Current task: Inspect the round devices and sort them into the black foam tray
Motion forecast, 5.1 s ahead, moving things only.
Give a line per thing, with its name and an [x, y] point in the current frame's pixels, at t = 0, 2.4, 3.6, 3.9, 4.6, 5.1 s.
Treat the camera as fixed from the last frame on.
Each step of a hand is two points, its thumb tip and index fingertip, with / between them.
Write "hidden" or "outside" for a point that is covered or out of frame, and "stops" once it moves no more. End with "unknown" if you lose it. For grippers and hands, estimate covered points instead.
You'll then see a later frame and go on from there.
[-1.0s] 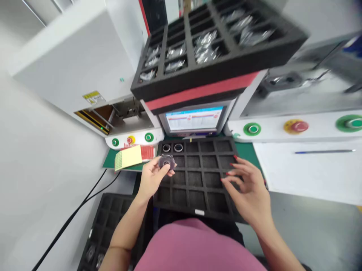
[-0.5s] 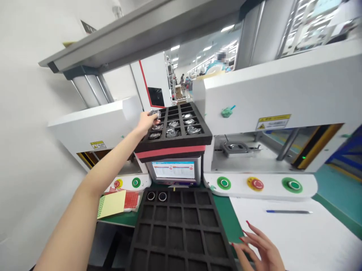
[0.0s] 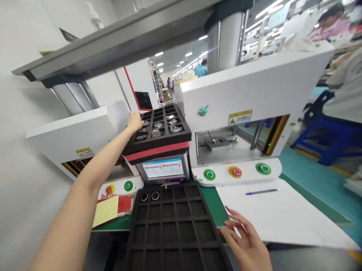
round clear film piece: hidden hidden [139, 233] [138, 224] [131, 235] [134, 232]
left hand: [146, 116]/[143, 114] outside [138, 231]/[135, 235] [139, 219]/[138, 223] [132, 227]/[135, 232] [134, 230]/[132, 233]

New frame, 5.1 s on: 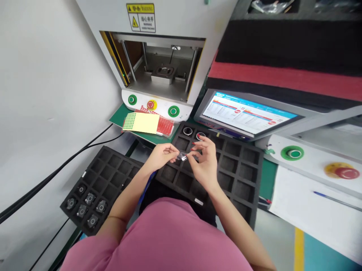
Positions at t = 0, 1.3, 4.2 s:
round clear film piece: [182, 157] hidden [172, 150]
left hand: [181, 154]/[177, 155] [174, 145]/[168, 147] [120, 170]/[122, 172]
right hand: [189, 154]/[193, 146] [194, 152]/[198, 146] [234, 188]/[238, 185]

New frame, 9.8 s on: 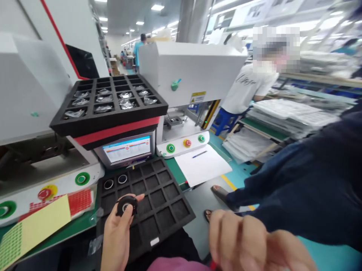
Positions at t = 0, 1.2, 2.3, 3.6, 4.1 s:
round black device: [127, 206] [140, 217] [142, 212] [147, 211] [146, 210]
left hand: [135, 200]/[133, 196] [127, 221]/[146, 201] [132, 214]/[148, 198] [142, 216]/[148, 194] [142, 219]/[147, 192]
right hand: outside [152, 208]/[153, 210] [157, 208]/[159, 210] [146, 215]/[150, 226] [145, 215]/[149, 225]

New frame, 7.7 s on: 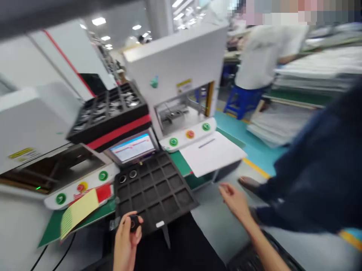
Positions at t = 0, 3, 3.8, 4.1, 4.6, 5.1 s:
round black device: [132, 223] [141, 203] [147, 203] [159, 189] [162, 187] [167, 188]
left hand: [133, 214]/[135, 213] [117, 214]/[132, 207] [130, 197]/[140, 198] [142, 185]/[151, 187] [151, 192]/[157, 186] [152, 195]/[156, 184]
right hand: [212, 180]/[214, 180] [120, 215]/[122, 206] [186, 158]/[183, 162] [153, 178]/[153, 178] [146, 187]/[148, 184] [148, 189]/[149, 187]

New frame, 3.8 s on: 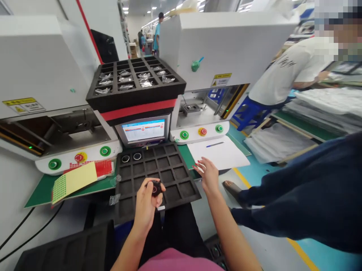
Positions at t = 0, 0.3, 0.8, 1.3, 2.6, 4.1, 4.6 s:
round black device: [155, 188] [166, 178] [172, 177] [180, 179] [172, 182] [160, 172] [160, 172]
left hand: [154, 180]/[157, 183] [165, 170]/[168, 174] [171, 179]/[175, 174] [175, 183]/[180, 173] [169, 184]/[172, 175] [123, 221]/[125, 217] outside
right hand: [202, 155]/[198, 157] [174, 166]/[169, 166] [170, 173]/[169, 171] [177, 176]/[176, 174] [168, 178]/[168, 173] unknown

